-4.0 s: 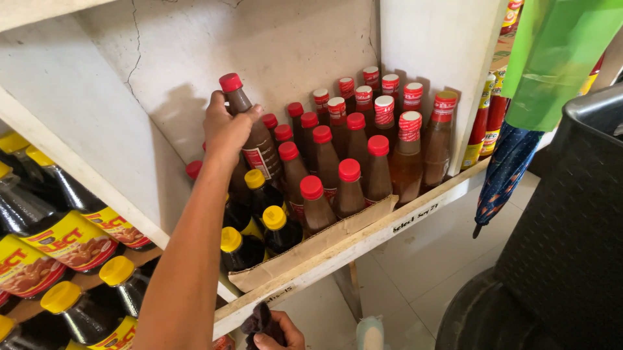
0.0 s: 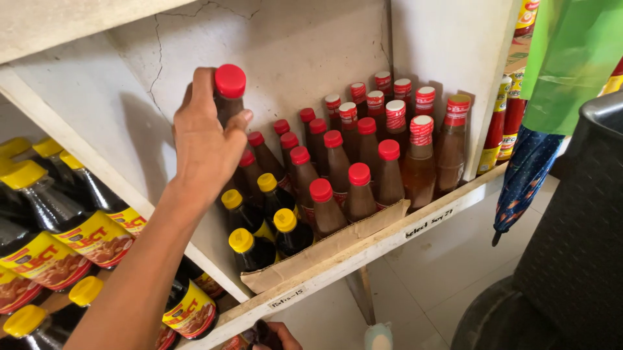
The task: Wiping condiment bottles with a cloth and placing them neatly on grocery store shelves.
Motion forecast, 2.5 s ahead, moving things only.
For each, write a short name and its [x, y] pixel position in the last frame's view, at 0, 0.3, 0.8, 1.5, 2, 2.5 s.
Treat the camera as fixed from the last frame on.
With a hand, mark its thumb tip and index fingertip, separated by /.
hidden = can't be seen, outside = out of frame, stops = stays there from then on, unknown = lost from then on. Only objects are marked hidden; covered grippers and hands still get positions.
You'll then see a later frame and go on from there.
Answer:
red-capped brown sauce bottle: [231, 131] [194, 107] [176, 105] stops
left hand: [245, 113]/[219, 81] [207, 96]/[175, 68] [184, 88]/[130, 66] [190, 115]/[173, 78] [209, 138]/[203, 115] [208, 133]/[206, 104]

